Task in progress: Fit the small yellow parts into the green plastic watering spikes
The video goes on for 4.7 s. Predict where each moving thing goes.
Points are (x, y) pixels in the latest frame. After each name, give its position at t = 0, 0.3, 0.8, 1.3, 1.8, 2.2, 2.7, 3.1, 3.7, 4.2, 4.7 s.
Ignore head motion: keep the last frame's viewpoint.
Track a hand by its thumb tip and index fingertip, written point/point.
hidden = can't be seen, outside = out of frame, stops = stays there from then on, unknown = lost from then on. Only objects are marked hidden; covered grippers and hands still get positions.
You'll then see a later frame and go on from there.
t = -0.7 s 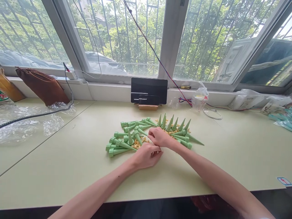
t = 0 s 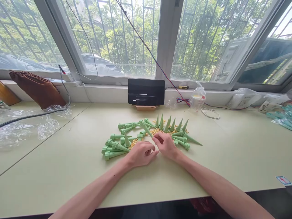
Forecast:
green plastic watering spike: (146, 129) (148, 128) (145, 133) (146, 134) (147, 135) (148, 135) (143, 134) (141, 136) (140, 138) (139, 133) (141, 134)
left hand: (156, 151)/(149, 158) (149, 136)/(147, 145) (142, 128)/(143, 133) (142, 127)/(146, 129) (144, 128)/(144, 137) (146, 130)/(147, 134) (141, 129)/(141, 127) (140, 128)/(139, 129) (140, 128)/(138, 131) (143, 130)/(141, 131) (146, 132)/(144, 133)
right hand: (154, 138)/(154, 142) (154, 137)/(155, 140) (151, 142)/(153, 145) (151, 144)/(154, 150) (151, 146)/(157, 148) (151, 147)/(157, 148) (150, 147)/(152, 150) (155, 140)/(152, 133) (151, 148)/(144, 139) (146, 150)/(142, 142) (146, 149)/(142, 143)

